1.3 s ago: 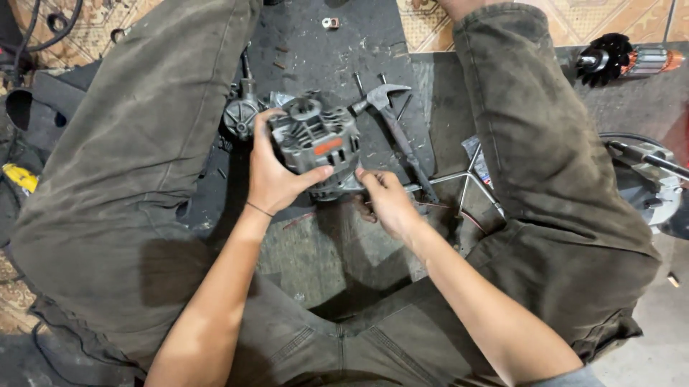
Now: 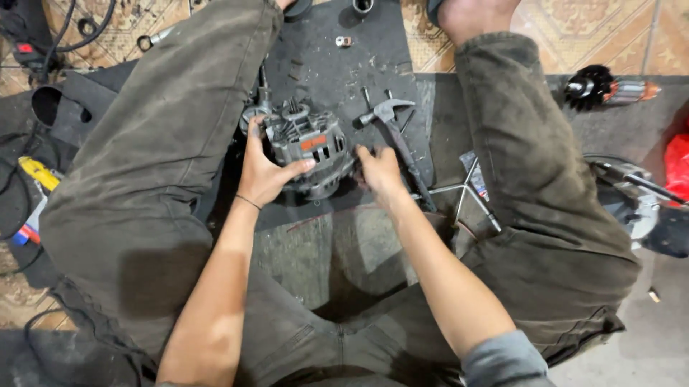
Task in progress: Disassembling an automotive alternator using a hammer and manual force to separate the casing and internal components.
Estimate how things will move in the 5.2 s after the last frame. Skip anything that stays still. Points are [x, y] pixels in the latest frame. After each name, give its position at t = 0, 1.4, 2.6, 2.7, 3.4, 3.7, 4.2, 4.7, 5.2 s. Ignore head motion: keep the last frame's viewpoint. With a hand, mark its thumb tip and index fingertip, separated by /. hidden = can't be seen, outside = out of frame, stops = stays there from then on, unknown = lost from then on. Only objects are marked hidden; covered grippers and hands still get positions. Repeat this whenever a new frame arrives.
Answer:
grey metal alternator: [310, 151] [321, 139] [331, 139] [324, 128] [333, 135] [337, 140] [339, 140] [338, 134] [344, 147]
claw hammer: [401, 145] [404, 135] [446, 125] [451, 124] [558, 87] [530, 110] [493, 142] [463, 168] [415, 137]
left hand: [319, 168]/[276, 121] [346, 148]/[291, 97] [356, 147]/[302, 95] [356, 145]/[304, 91] [355, 145]/[312, 95] [358, 162]/[321, 104] [358, 160]/[323, 94] [355, 159]/[316, 91] [354, 156]/[327, 96]
right hand: [359, 150]/[364, 158] [406, 160]/[413, 147] [433, 145]/[420, 137] [496, 152]/[490, 151] [500, 178]/[492, 164] [480, 186]/[480, 201] [515, 185]/[534, 169] [459, 186]/[450, 203] [420, 144]/[415, 152]

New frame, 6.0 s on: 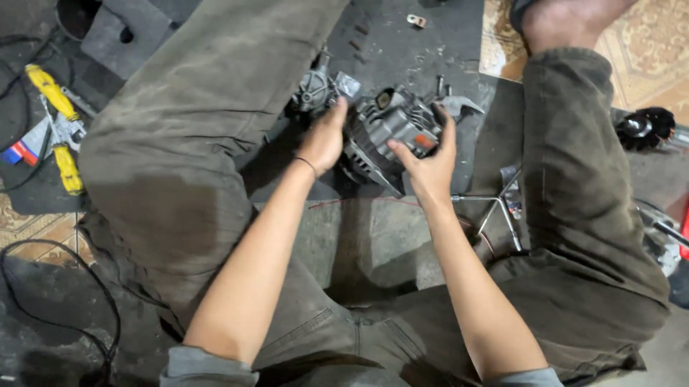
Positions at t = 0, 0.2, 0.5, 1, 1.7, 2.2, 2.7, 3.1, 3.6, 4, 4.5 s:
grey metal alternator: [391, 134] [387, 137] [389, 141] [387, 139] [402, 134] [373, 136] [362, 129] [362, 127] [376, 131] [373, 141] [347, 147]
left hand: [342, 98]/[346, 105] [344, 105]/[340, 106] [349, 112]/[349, 124] [347, 116]/[346, 123] [411, 170]/[384, 90] [390, 154]/[368, 76] [375, 143]/[362, 78] [374, 139]/[359, 79] [380, 152]/[367, 78] [366, 162]/[370, 91] [350, 176]/[341, 98]
right hand: [385, 142]/[440, 104] [371, 139]/[440, 105] [382, 130]/[442, 114] [383, 134]/[432, 113] [379, 143]/[427, 123] [413, 162]/[398, 165] [391, 158]/[385, 158] [392, 159]/[387, 163] [395, 166]/[403, 167] [395, 179]/[402, 176] [359, 191]/[390, 188]

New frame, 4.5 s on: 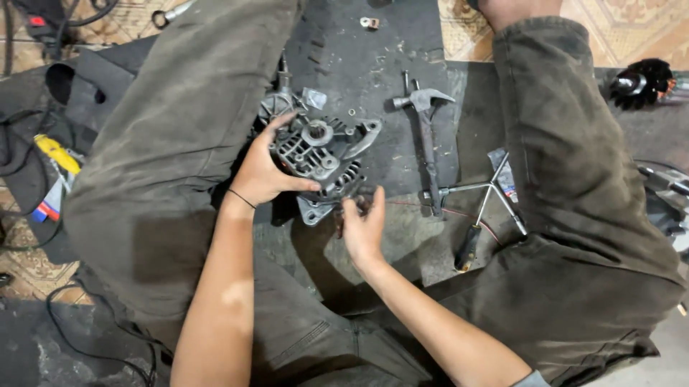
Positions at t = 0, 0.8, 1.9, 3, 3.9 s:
grey metal alternator: [319, 161] [316, 162] [321, 172] [350, 161] [358, 169]
left hand: [318, 194]/[296, 116] [346, 193]/[262, 135] [337, 199]/[263, 144] [355, 199]/[304, 125] [355, 209]/[319, 127]
right hand: [344, 201]/[380, 190] [352, 199]/[377, 184] [363, 168]/[357, 167] [394, 169]/[399, 166] [392, 152]/[399, 151]

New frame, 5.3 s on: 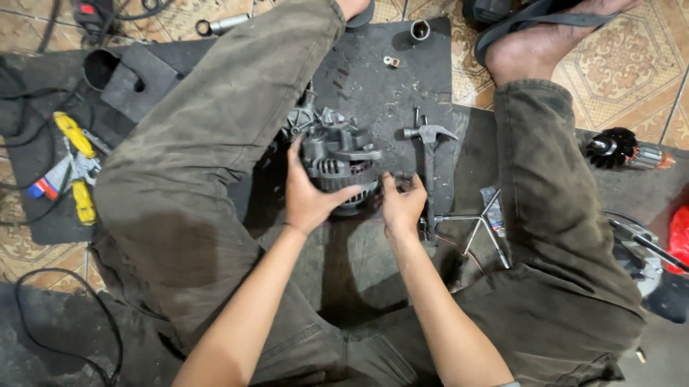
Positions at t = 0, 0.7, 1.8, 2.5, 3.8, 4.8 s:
grey metal alternator: [339, 167] [336, 154] [330, 156] [331, 166] [341, 163] [338, 166]
claw hammer: [430, 172] [424, 164] hidden [444, 169] hidden [496, 155]
left hand: [357, 188]/[302, 133] [359, 166]/[306, 128] [354, 171]/[309, 121] [368, 166]/[331, 114] [355, 187]/[344, 107] [354, 197]/[341, 126]
right hand: [391, 173]/[401, 174] [408, 189]/[429, 180] [474, 176]/[485, 187] [449, 185]/[452, 207] [471, 166]/[474, 185] [489, 192]/[484, 210]

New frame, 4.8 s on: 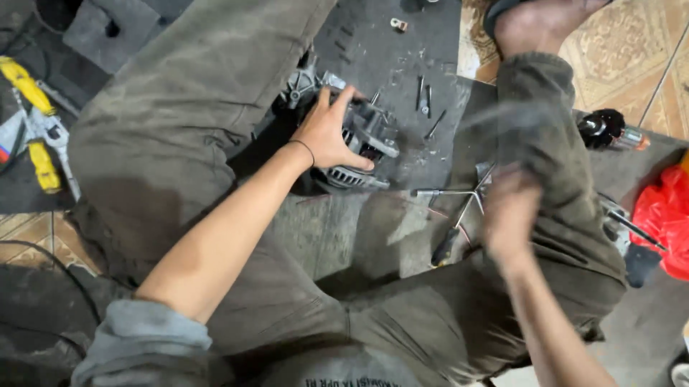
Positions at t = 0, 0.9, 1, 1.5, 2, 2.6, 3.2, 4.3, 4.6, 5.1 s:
grey metal alternator: [355, 145] [354, 150] [357, 153] [357, 142] [359, 158] [360, 162] [360, 155] [381, 153] [373, 161] [377, 169]
claw hammer: [506, 145] [422, 205] [460, 186] [449, 162] [439, 140] [460, 155] stops
left hand: [371, 178]/[361, 103] [374, 175]/[361, 101] [370, 178]/[361, 105] [374, 173]/[352, 92] [379, 181]/[364, 102] [365, 200]/[321, 146] [354, 188]/[320, 161] outside [361, 38]/[339, 9] [393, 196]/[369, 119]
right hand: [498, 179]/[489, 197] [432, 228]/[432, 241] [468, 210]/[458, 221] [520, 193]/[507, 212] [444, 148]/[439, 162] [362, 145]/[369, 114] [374, 136]/[380, 110] [384, 135]/[394, 102] [387, 139]/[396, 113] [393, 214]/[402, 194]

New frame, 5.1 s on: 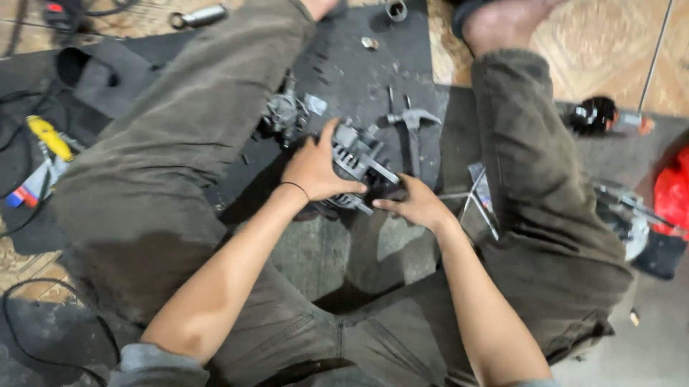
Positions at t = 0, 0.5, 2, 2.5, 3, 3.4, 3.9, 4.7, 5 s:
grey metal alternator: [351, 170] [347, 169] [349, 154] [345, 152] [351, 151] [350, 144] [341, 140] [344, 152] [339, 149]
claw hammer: [415, 148] [415, 148] [415, 148] [415, 148] [415, 148] [413, 151] [437, 121] [485, 76] [513, 83]
left hand: [366, 194]/[337, 123] [364, 186]/[342, 125] [357, 169]/[325, 107] [354, 170]/[323, 108] [379, 168]/[326, 103] [373, 166]/[326, 112] [369, 164]/[319, 112] [362, 166]/[318, 117] [359, 168]/[318, 115]
right hand: [371, 212]/[384, 192] [366, 198]/[374, 196] [370, 185]/[383, 163] [382, 184]/[386, 169] [381, 180]/[387, 169] [407, 176]/[423, 166] [453, 141]/[461, 160] [486, 120]/[484, 139] [505, 138]/[499, 140]

